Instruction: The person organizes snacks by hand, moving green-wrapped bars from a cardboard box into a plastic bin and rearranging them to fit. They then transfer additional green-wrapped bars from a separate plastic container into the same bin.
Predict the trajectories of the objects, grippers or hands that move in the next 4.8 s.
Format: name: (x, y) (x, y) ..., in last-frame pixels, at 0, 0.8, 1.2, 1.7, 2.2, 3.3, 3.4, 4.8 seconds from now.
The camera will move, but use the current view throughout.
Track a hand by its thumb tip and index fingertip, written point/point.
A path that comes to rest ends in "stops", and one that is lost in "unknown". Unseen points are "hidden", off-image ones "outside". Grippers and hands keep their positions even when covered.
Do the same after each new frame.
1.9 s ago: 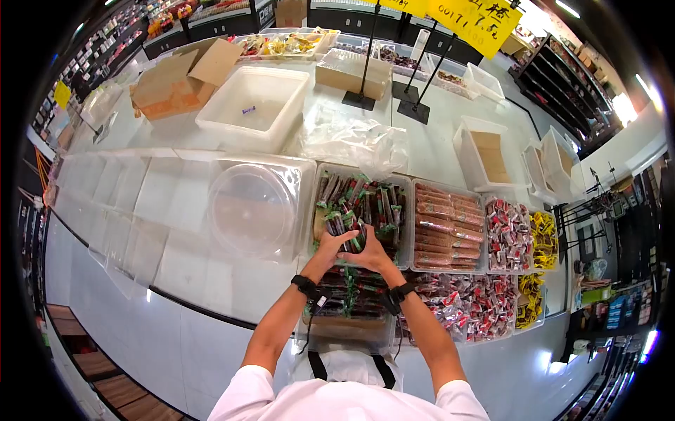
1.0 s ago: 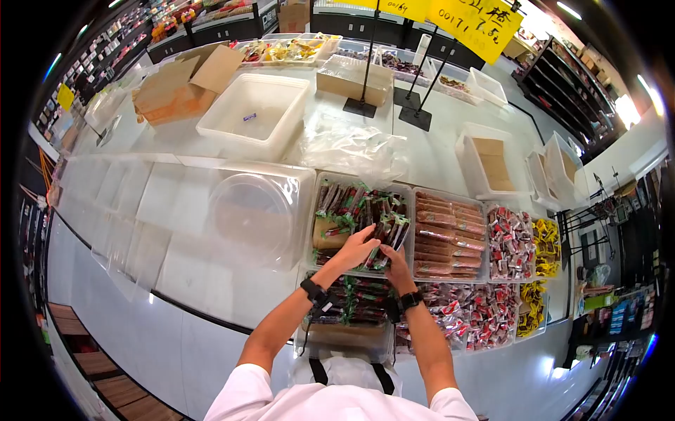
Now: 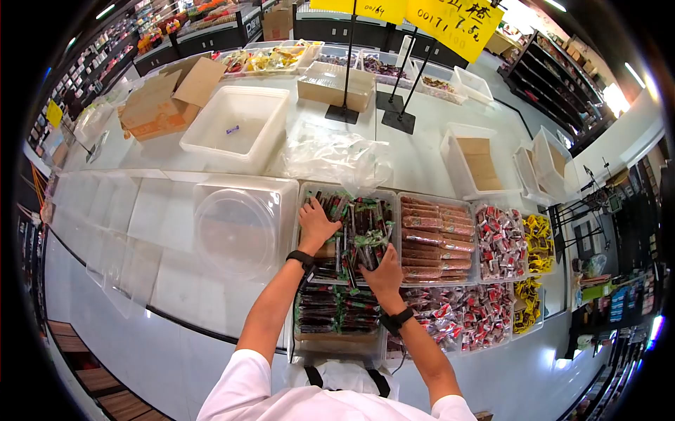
left hand: (338, 221)/(311, 196) (339, 225)/(314, 196) (337, 224)/(320, 198) (323, 213)/(338, 187) (317, 208)/(337, 186) (328, 238)/(325, 222) (331, 245)/(323, 228) (316, 240)/(315, 232)
right hand: (362, 264)/(392, 241) (363, 269)/(393, 244) (363, 268)/(391, 244) (364, 270)/(392, 245) (364, 270)/(391, 245) (362, 252)/(381, 237) (355, 246)/(368, 236) (340, 235)/(345, 228)

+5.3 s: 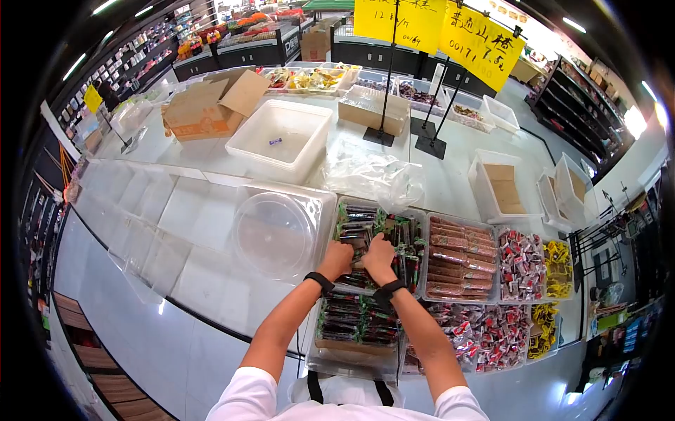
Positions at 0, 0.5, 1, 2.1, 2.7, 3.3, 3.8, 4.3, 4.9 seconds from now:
small bunch of green-wrapped bars: (373, 242) (427, 189) (361, 217) (355, 224) (354, 228) stops
left hand: (346, 263)/(346, 253) (350, 251)/(353, 239) (348, 248)/(349, 241) (355, 250)/(356, 240) (355, 250)/(355, 240) (351, 253)/(353, 241) (347, 252)/(350, 238) (363, 274)/(361, 262) (381, 265)/(372, 257)
right hand: (366, 251)/(377, 240) (428, 202)/(435, 185) (370, 226)/(370, 210) (362, 228)/(358, 219) (364, 233)/(353, 220) (368, 236)/(351, 223) (368, 240)/(363, 228) (383, 276)/(385, 248) (383, 282)/(392, 267)

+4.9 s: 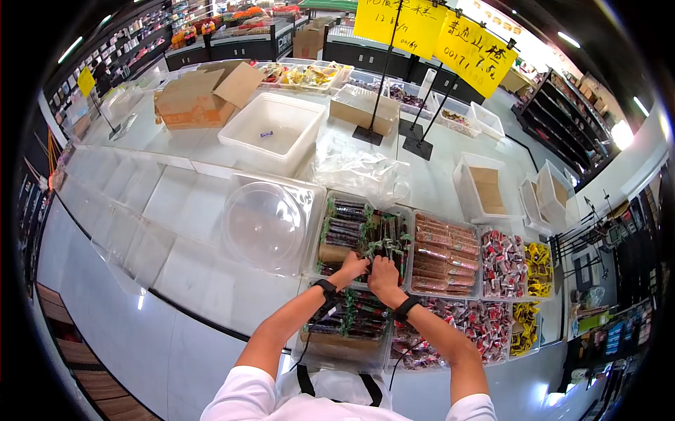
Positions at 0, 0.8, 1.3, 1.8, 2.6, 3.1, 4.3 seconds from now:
handful of green-wrapped bars: hidden hidden hidden hidden (384, 259) (386, 253) (393, 237)
left hand: (367, 259)/(358, 252) (349, 244)/(343, 218) (357, 245)/(348, 211) (357, 244)/(350, 211) (381, 262)/(358, 251) (382, 252)/(369, 255) (389, 248)/(364, 244)
right hand: (370, 275)/(378, 261) (353, 217)/(344, 205) (357, 202)/(369, 202) (359, 204)/(371, 207) (390, 261)/(409, 258) (378, 267)/(402, 256) (392, 236)/(411, 230)

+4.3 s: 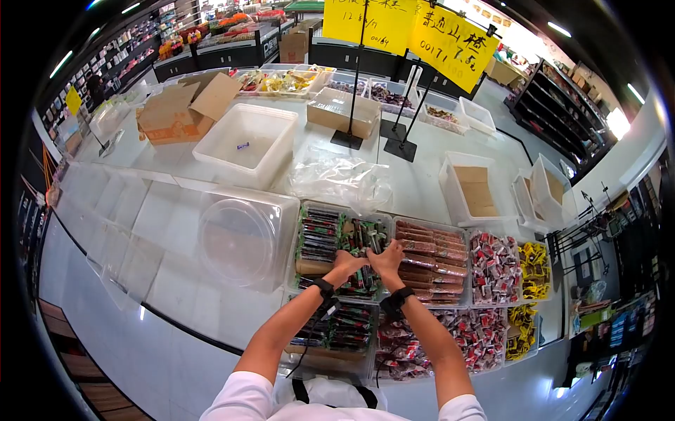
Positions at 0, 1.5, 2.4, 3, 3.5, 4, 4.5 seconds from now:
handful of green-wrapped bars: (372, 246) (377, 251) (391, 216) (390, 210) (362, 215) (351, 222) (364, 225)
left hand: (368, 258)/(343, 254) (364, 262)/(357, 248) (358, 256)/(352, 240) (376, 264)/(386, 236) (374, 268)/(375, 238) (379, 272)/(363, 246) (379, 266)/(365, 240)
right hand: (370, 246)/(391, 239) (369, 253)/(378, 248) (380, 220)/(389, 212) (382, 217)/(392, 208) (362, 224)/(367, 211) (353, 231)/(346, 208) (375, 237)/(370, 214)

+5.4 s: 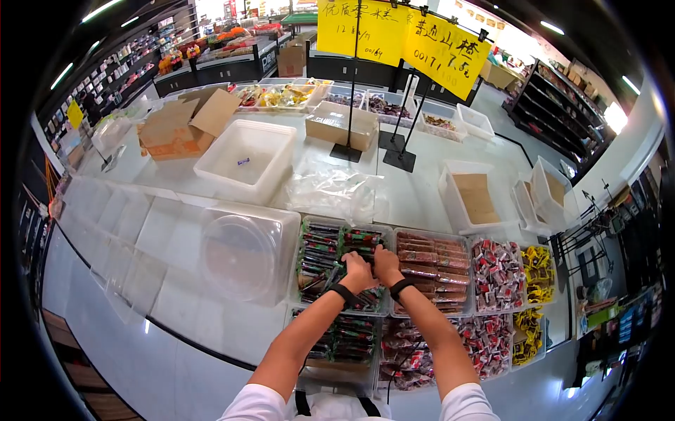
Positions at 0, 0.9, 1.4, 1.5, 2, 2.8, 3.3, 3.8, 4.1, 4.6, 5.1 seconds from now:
left hand: (377, 280)/(361, 264) (347, 247)/(349, 231) (343, 241)/(348, 233) (338, 243)/(343, 236) (347, 299)/(326, 269) (335, 301)/(330, 277) (328, 301)/(332, 279) (327, 302)/(335, 273) stops
right hand: (374, 261)/(381, 248) (403, 243)/(403, 239) (379, 246)/(378, 241) (374, 247)/(373, 243) (357, 295)/(361, 268) (365, 253)/(363, 238) (367, 258)/(364, 243) (370, 251)/(365, 245) (368, 254)/(367, 248) (371, 255)/(369, 252) (343, 260)/(347, 262)

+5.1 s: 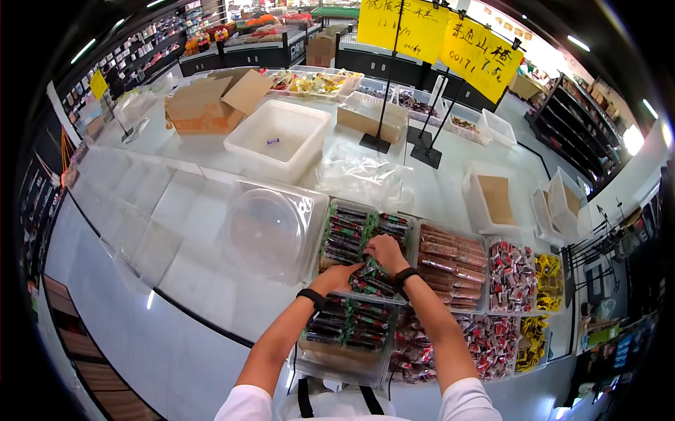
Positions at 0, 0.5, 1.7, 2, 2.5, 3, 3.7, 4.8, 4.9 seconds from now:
left hand: (348, 286)/(363, 259) (353, 285)/(353, 271) (370, 268)/(375, 253) (376, 276)/(376, 254) (379, 277)/(376, 256) (356, 259)/(364, 240) (349, 256)/(360, 234) (348, 257)/(355, 233) (351, 253)/(355, 230)
right hand: (367, 246)/(370, 248) (382, 265)/(395, 261) (398, 250)/(397, 238) (395, 252)/(391, 236) (391, 249)/(388, 234) (384, 251)/(390, 214) (377, 265)/(390, 249) (397, 236)/(383, 213) (399, 236)/(384, 216)

